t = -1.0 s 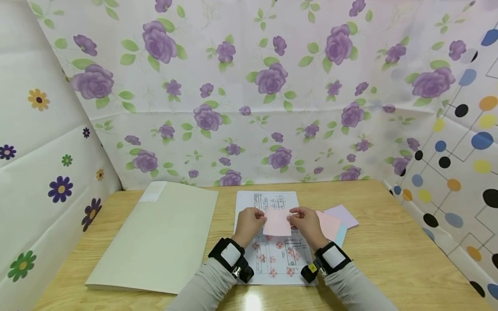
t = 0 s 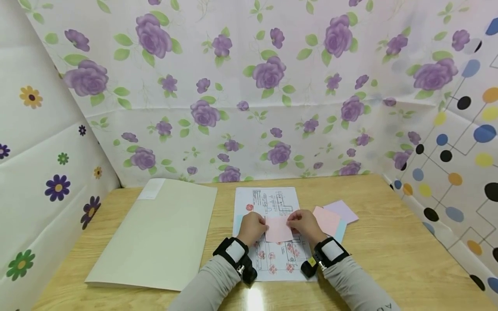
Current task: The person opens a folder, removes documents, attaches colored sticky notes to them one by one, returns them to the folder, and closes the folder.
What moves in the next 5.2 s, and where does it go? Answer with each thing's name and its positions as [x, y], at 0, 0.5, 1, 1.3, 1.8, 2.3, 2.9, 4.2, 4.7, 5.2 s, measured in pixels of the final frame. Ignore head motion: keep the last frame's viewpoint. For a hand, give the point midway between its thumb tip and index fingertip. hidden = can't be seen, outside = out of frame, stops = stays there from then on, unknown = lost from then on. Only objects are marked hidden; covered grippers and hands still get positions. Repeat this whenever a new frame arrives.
right hand: [283, 221] [283, 222] [285, 221] [282, 218] [271, 221] [269, 226] [269, 228] [280, 229] [285, 228] [285, 228]

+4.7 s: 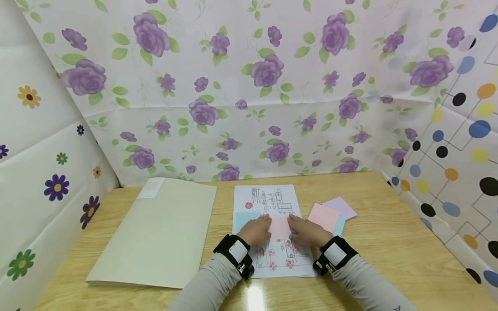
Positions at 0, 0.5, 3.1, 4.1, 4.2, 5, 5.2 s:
purple sticky note pad: [340, 208] [340, 208] [336, 208] [342, 208] [344, 209] [337, 202] [326, 202]
left hand: [268, 223] [269, 224] [267, 216] [266, 215] [267, 215] [268, 213] [270, 211]
right hand: [284, 226] [284, 225] [339, 208] [346, 203] [348, 202] [342, 194] [330, 194]

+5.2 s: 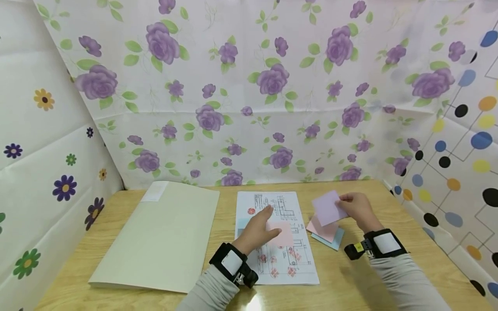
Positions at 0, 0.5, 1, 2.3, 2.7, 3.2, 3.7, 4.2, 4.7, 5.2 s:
purple sticky note pad: [329, 208] [304, 211] [289, 217] [284, 224] [286, 224] [282, 235] [280, 232] [278, 234] stops
left hand: [273, 217] [279, 213] [281, 215] [276, 224] [278, 225] [277, 222] [272, 217] stops
right hand: [333, 200] [308, 203] [289, 209] [282, 216] [283, 216] [284, 214] [282, 217] [281, 220] [279, 223] [283, 226]

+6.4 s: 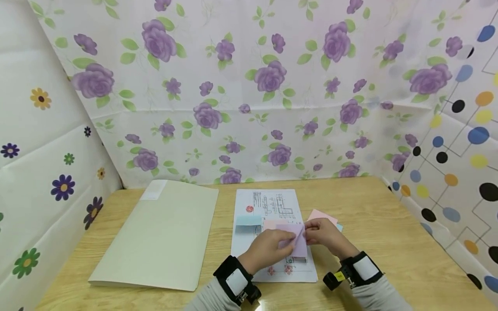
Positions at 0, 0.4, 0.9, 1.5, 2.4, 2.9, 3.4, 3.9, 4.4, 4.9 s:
purple sticky note pad: [296, 242] [309, 247] [326, 247] [329, 246] [334, 241] [332, 242] [329, 242] [328, 243] [327, 242] [323, 245]
purple sticky note: hidden [304, 238] [322, 236] [327, 235] [332, 231] [329, 231] [327, 231] [326, 231] [325, 232] [320, 233]
document page with red stamps: [271, 233] [271, 233] [271, 233] [271, 232] [270, 219] [242, 197] [207, 201] [198, 213] stops
left hand: [291, 240] [287, 261] [281, 274] [278, 275] [266, 230] [224, 212] [179, 220] [161, 238] [159, 243] [191, 227]
right hand: [297, 231] [313, 235] [332, 233] [337, 232] [342, 230] [340, 229] [338, 228] [336, 229] [334, 230] [329, 231]

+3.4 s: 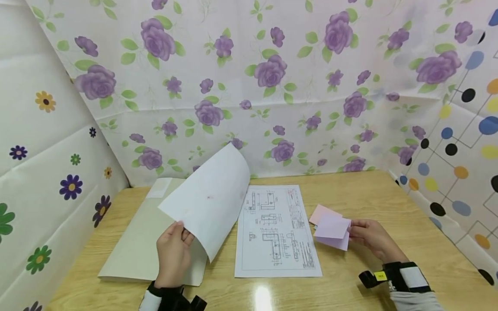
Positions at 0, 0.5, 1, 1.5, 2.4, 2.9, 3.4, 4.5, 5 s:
purple sticky note pad: [333, 238] [332, 239] [332, 238] [327, 241] [300, 242] [297, 244] [300, 241] [333, 224] [332, 222]
purple sticky note: [331, 227] [330, 227] [329, 228] [324, 229] [296, 232] [294, 236] [287, 222] [270, 217] [267, 227]
document page with red stamps: [210, 199] [202, 211] stops
left hand: [183, 217] [166, 234] [164, 240] [195, 224] [284, 232] [282, 225] [275, 222] [259, 218] [262, 232]
right hand: [342, 224] [340, 225] [338, 226] [333, 227] [302, 230] [301, 233] [310, 232] [344, 222] [343, 221]

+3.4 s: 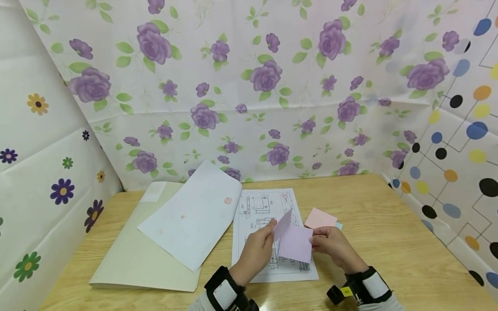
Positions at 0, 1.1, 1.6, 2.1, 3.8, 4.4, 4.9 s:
purple sticky note pad: [296, 244] [328, 226] stops
purple sticky note: [282, 225] [265, 220] [263, 230] hidden [257, 237] stops
left hand: [271, 225] [255, 221] [258, 236] unknown
right hand: [306, 235] [339, 224] [338, 224] [338, 224] [256, 230] [262, 232] [265, 231]

